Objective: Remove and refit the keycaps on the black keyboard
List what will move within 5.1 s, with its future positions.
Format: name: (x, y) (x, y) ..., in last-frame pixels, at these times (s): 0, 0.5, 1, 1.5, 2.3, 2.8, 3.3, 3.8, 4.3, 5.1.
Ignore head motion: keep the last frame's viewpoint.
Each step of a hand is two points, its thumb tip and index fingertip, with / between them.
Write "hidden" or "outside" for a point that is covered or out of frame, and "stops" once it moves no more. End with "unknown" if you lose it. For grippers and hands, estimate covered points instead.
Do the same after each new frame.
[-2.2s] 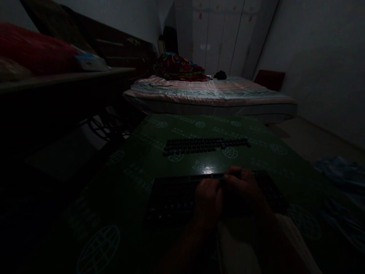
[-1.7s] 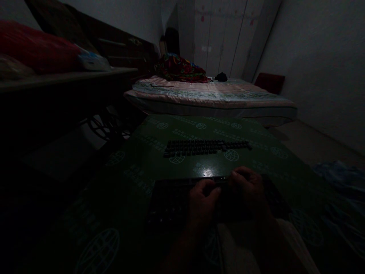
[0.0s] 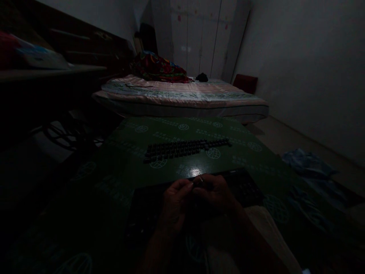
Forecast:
black keycap: (195, 183) (195, 182) (195, 180) (191, 179) (208, 156) (201, 151) (201, 151) (200, 151) (207, 149) (207, 149)
small metal prying tool: (201, 181) hidden hidden hidden hidden hidden hidden hidden hidden (233, 172)
right hand: (194, 191)/(192, 188) (194, 188)/(192, 182) (193, 186)/(191, 181) (192, 181)/(190, 176) (209, 158)/(207, 156) (203, 154)/(200, 152) (201, 153)/(199, 151) (201, 154)/(199, 150) (209, 142)/(209, 147) (244, 163)/(230, 171)

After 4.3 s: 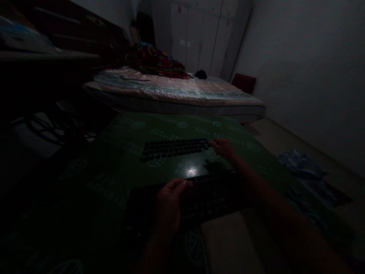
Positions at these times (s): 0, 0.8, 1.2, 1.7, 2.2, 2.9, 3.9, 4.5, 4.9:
small metal prying tool: hidden (235, 173) (230, 180) (226, 185) (218, 193) (212, 189) (215, 188) (217, 186) (218, 185)
left hand: (189, 182)/(186, 182) (194, 183)/(191, 184) (196, 184)/(194, 186) (196, 185)/(194, 186) (200, 188)/(199, 190) (207, 197)/(210, 193) (211, 196)/(213, 196) (213, 195)/(214, 194) (211, 193)/(214, 193)
right hand: (209, 142)/(209, 147) (248, 164)/(232, 172) (232, 171)/(231, 178) (227, 182)/(228, 184) (219, 190)/(221, 193) (213, 188)/(215, 190) (216, 185)/(220, 191) (218, 183)/(224, 190) (219, 184)/(223, 193)

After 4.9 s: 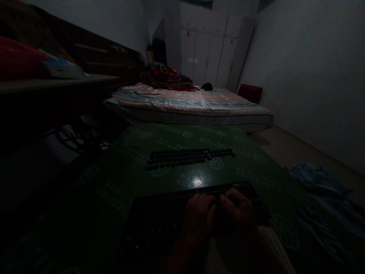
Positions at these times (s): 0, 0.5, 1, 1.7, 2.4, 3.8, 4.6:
black keycap: hidden (208, 202) (204, 198) (208, 161) (207, 160) (209, 159) (209, 158)
left hand: (213, 207)/(217, 206) (209, 208)/(214, 203) (204, 200)/(203, 197) (204, 197)/(204, 197) (205, 199)/(206, 199) stops
right hand: (221, 197)/(225, 207) (220, 194)/(221, 202) (206, 203)/(200, 203) (211, 165)/(208, 164) (209, 163)/(206, 162) (211, 162)/(208, 157) (212, 160)/(207, 157)

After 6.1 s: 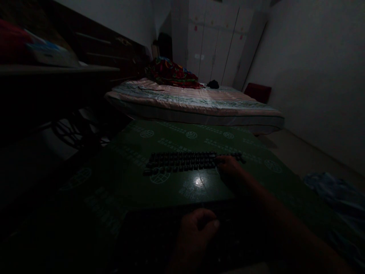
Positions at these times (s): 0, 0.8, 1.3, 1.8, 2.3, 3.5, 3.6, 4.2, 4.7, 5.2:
small metal prying tool: hidden hidden hidden (271, 239) (280, 256) (280, 225) (277, 223) (265, 211) (264, 213) (263, 216)
left hand: (217, 222)/(218, 222) (217, 222)/(218, 222) (217, 217)/(217, 218) (220, 219)/(218, 218) (219, 218)/(220, 218) (258, 230)/(262, 231) (259, 229)/(265, 230) (266, 225)/(265, 221) (264, 224)/(265, 221) (263, 222)/(265, 221)
right hand: (220, 166)/(213, 162) (222, 160)/(219, 159) (282, 170)/(258, 177) (280, 225)/(271, 240) (296, 260)/(290, 254) (282, 220)/(282, 225) (279, 218)/(279, 224) (270, 209)/(270, 216) (268, 211)/(269, 220) (265, 214)/(272, 225)

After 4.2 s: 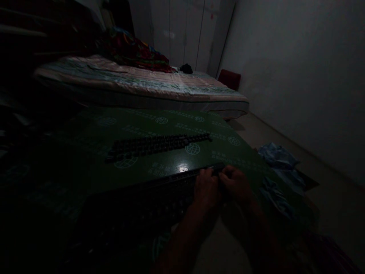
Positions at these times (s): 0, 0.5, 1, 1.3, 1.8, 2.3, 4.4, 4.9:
black keycap: hidden hidden hidden hidden (216, 179) (211, 171) (190, 147) (190, 146)
left hand: (219, 186)/(220, 183) (218, 185)/(220, 184) (217, 184)/(220, 184) (218, 184)/(219, 183) (217, 185)/(219, 183) (210, 174)/(211, 175) unknown
right hand: (221, 173)/(221, 178) (220, 175)/(222, 182) (218, 178)/(223, 184) (220, 178)/(224, 184) (227, 173)/(232, 181) (220, 173)/(213, 171) (191, 149)/(189, 146) (191, 148)/(189, 146)

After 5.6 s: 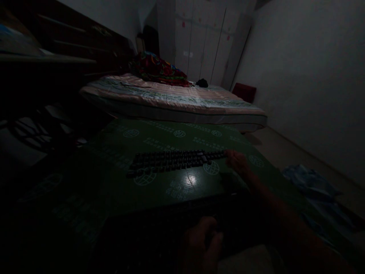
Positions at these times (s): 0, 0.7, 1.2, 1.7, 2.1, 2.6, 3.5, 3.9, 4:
small metal prying tool: hidden (258, 194) (256, 208) (258, 211) (257, 207) (254, 205) (247, 194) stops
left hand: (218, 235)/(222, 229) (227, 235)/(231, 232) (246, 221)/(247, 216) (250, 218)/(249, 213) (251, 219)/(249, 214) (251, 219)/(250, 213) (247, 210)/(248, 201) stops
right hand: (227, 150)/(223, 158) (260, 188)/(259, 201) (258, 202)/(262, 208) (259, 203)/(263, 206) (261, 204)/(264, 208) (257, 204)/(263, 213) (250, 194)/(247, 196) (252, 192)/(249, 191) (252, 192)/(249, 192)

